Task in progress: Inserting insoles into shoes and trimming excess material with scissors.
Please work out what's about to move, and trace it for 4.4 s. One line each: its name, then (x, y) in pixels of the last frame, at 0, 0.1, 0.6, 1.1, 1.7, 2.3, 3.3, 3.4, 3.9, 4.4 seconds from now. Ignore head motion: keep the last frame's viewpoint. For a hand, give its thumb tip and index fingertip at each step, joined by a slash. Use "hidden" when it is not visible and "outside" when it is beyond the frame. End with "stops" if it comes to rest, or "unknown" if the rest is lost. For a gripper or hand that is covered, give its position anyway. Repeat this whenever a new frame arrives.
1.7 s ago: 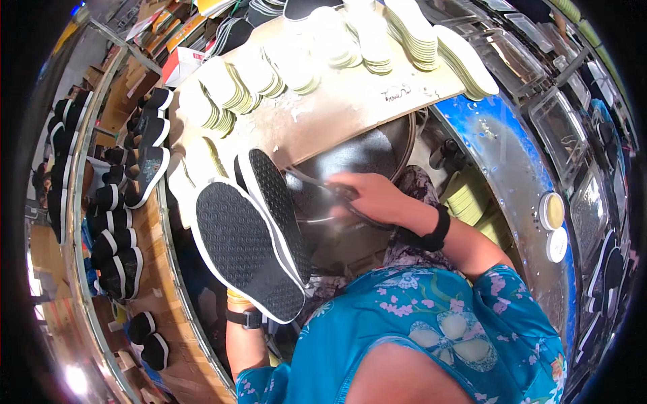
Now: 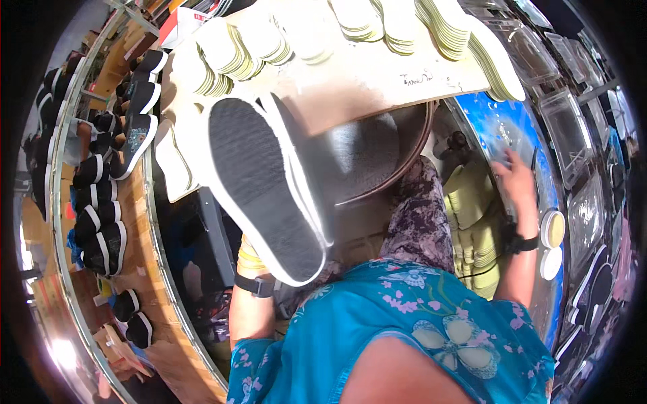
pair of black slip-on shoes with black soles: (268, 187) (298, 171) (308, 164) (310, 158) (310, 158) (310, 158) (314, 156) (314, 157) (316, 156) (312, 147)
white and green insole: hidden (169, 155) (169, 155) (170, 155) (159, 168) (312, 226) (298, 233) (294, 230) (278, 188) (283, 172)
white and green insole: (196, 142) (196, 142) (196, 142) (197, 137) (290, 44) (355, 220) (355, 187) (353, 185) (351, 186) hidden
left hand: (257, 193)/(282, 186) (280, 178)/(293, 171) (198, 170)/(191, 161) (197, 173)/(194, 171) (134, 214)/(140, 197) (333, 288)/(331, 268) (300, 287)/(310, 258) (298, 282)/(306, 254) (260, 226)/(281, 204) (263, 211)/(280, 184)
right hand: (502, 173)/(510, 159) (422, 181)/(428, 135) (295, 130)/(291, 110) (227, 176)/(219, 168) (384, 33)/(372, 18) (372, 275)/(360, 265) (375, 212)/(372, 205) (373, 201)/(370, 196) (372, 201)/(370, 198) (330, 230)/(311, 211)

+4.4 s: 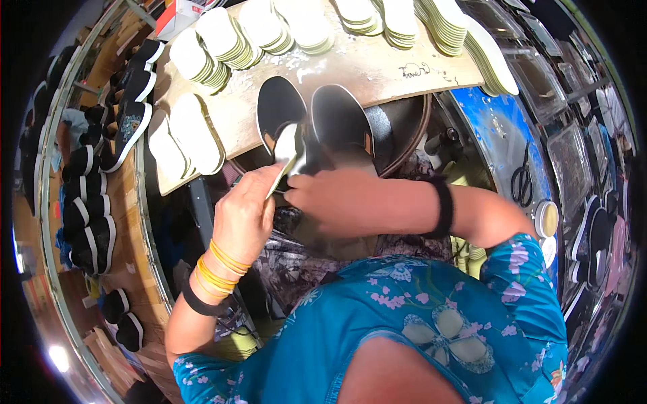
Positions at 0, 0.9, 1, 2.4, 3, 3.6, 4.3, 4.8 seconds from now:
pair of black slip-on shoes with black soles: (311, 136) (311, 131) (310, 129) (307, 143) (303, 143) (299, 143) (303, 136) (307, 137)
white and green insole: (285, 157) (295, 140) (293, 138) (275, 145) hidden hidden hidden (251, 183)
left hand: (262, 198)/(281, 169) (290, 162)/(293, 156) (294, 163)/(292, 157) (276, 182)/(273, 162) (294, 153)/(279, 157) (264, 157)/(261, 147) (284, 164)/(286, 130) (290, 161)/(292, 154)
right hand: (330, 219)/(312, 199) (317, 197)/(316, 190) (318, 194)/(318, 188) (364, 195)/(351, 176) (358, 195)/(341, 165) (359, 197)/(344, 168) (336, 174)/(328, 160) (360, 135)/(347, 116)

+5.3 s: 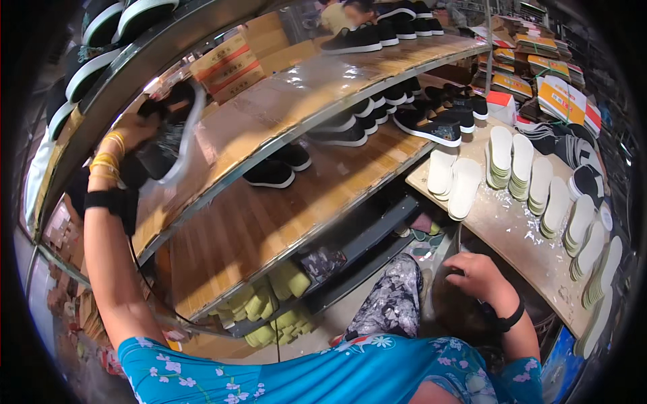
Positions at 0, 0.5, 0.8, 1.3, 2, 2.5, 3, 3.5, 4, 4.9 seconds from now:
black-handled scissors: outside outside outside outside outside outside outside outside outside (504, 298)
pair of black slip-on shoes with orange soles: hidden hidden hidden hidden hidden hidden (503, 266) (501, 273) (485, 268) (437, 272)
left hand: (153, 129)/(143, 129) (487, 238)/(495, 230) (481, 326)/(494, 312) (480, 317)/(485, 309) (486, 328)/(485, 319) (521, 329)/(530, 313) (487, 247)/(483, 239) (476, 246)/(473, 228) (493, 267)/(479, 257) (422, 273)/(434, 270)
right hand: (454, 278)/(449, 266) (507, 325)/(513, 309) unknown

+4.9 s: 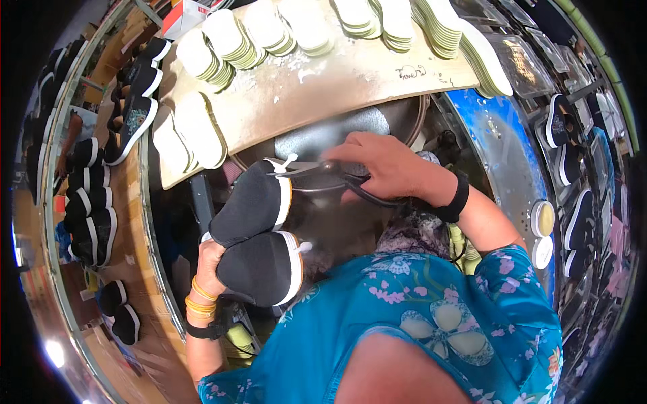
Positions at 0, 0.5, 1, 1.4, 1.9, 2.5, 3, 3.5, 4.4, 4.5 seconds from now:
black-handled scissors: (339, 176) (383, 202) (377, 200) (340, 192) (360, 198) (364, 192) (347, 213) (350, 207) (317, 220) (315, 214)
pair of black slip-on shoes with orange soles: (258, 234) (265, 209) (241, 195) (237, 186) (251, 194) (253, 200) (259, 193) (237, 193) (182, 259) (174, 270)
left hand: (248, 256)/(252, 237) (254, 229)/(255, 208) (232, 191)/(248, 178) (233, 184)/(255, 162) (248, 195)/(270, 168) (261, 202)/(282, 168) (258, 192)/(281, 169) (222, 200)/(269, 178) (180, 277)/(181, 260) (177, 298)/(168, 282)
right hand: (346, 200)/(332, 158) (385, 227)/(371, 186) (378, 223)/(369, 189) (350, 216)/(341, 182) (366, 218)/(357, 189) (370, 212)/(360, 181) (364, 230)/(346, 198) (352, 230)/(333, 194) (332, 242)/(309, 210) (326, 235)/(304, 202)

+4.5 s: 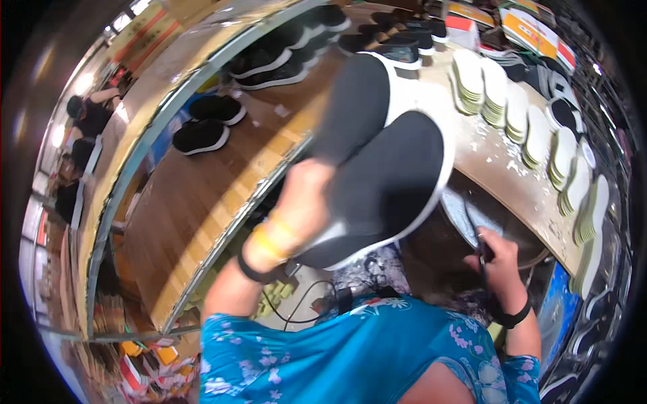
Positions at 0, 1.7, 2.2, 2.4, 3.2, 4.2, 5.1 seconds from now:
black-handled scissors: (480, 244) (425, 198) (400, 183) (406, 178) (560, 217) hidden (542, 244)
pair of black slip-on shoes with orange soles: (374, 165) hidden hidden hidden hidden (196, 202) hidden
pair of black slip-on shoes with white trim: (599, 306) (599, 306) (599, 306) (599, 306) (599, 306) (599, 306) (510, 203)
row of black shoes with white soles: (281, 48) (290, 48) (309, 28) (325, 16) hidden (353, 6) (353, 6)
left hand: (342, 180)/(354, 164) (261, 92)/(256, 88) (287, 58)/(274, 57) (309, 40)/(292, 37) (353, 68)/(355, 68) (469, 243)/(465, 240) (488, 211)/(473, 205)
right hand: (462, 263)/(475, 232) (431, 217)/(423, 196) (412, 200)/(403, 174) (418, 193)/(411, 169) (545, 230)/(550, 218) unknown

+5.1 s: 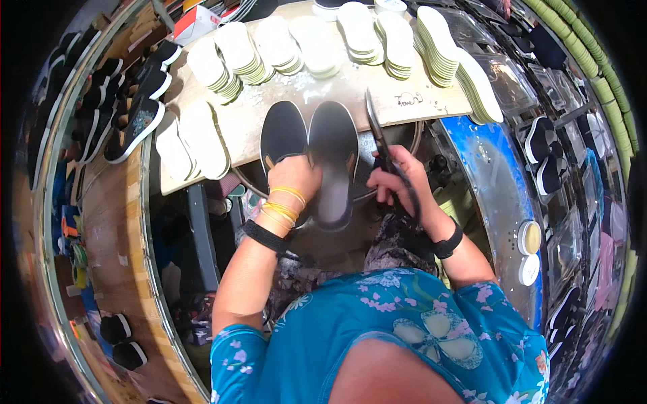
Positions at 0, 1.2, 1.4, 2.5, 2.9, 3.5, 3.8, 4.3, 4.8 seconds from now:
black-handled scissors: (386, 157) (344, 181) (385, 172) (510, 213) stops
pair of black slip-on shoes with white trim: (310, 160) (285, 205) (284, 199) (318, 170) (315, 168) (315, 168) (315, 168) (315, 168) (319, 165)
white and green insole: (277, 40) (277, 40) (277, 40) (277, 40) (274, 38) (219, 11) (215, 217) (292, 195) (299, 201)
white and green insole: (315, 44) (315, 44) (315, 44) (315, 44) (314, 39) (341, 2) (419, 172) (348, 202) (342, 174)
left hand: (319, 162)/(304, 170) (279, 231)/(285, 221) (273, 222)/(278, 216) (294, 181)/(293, 172) (297, 62)/(283, 57) (193, 43)/(198, 41) (132, 230)/(153, 223) (291, 223)/(298, 202) (330, 179)/(311, 188)
right hand: (375, 174)/(373, 156) (331, 209)/(335, 176) (369, 185)/(377, 159) (367, 172)/(364, 149) (324, 77)/(325, 70) (402, 22)/(399, 7) (511, 148)/(500, 139) (356, 237)/(347, 228) (352, 207)/(353, 206)

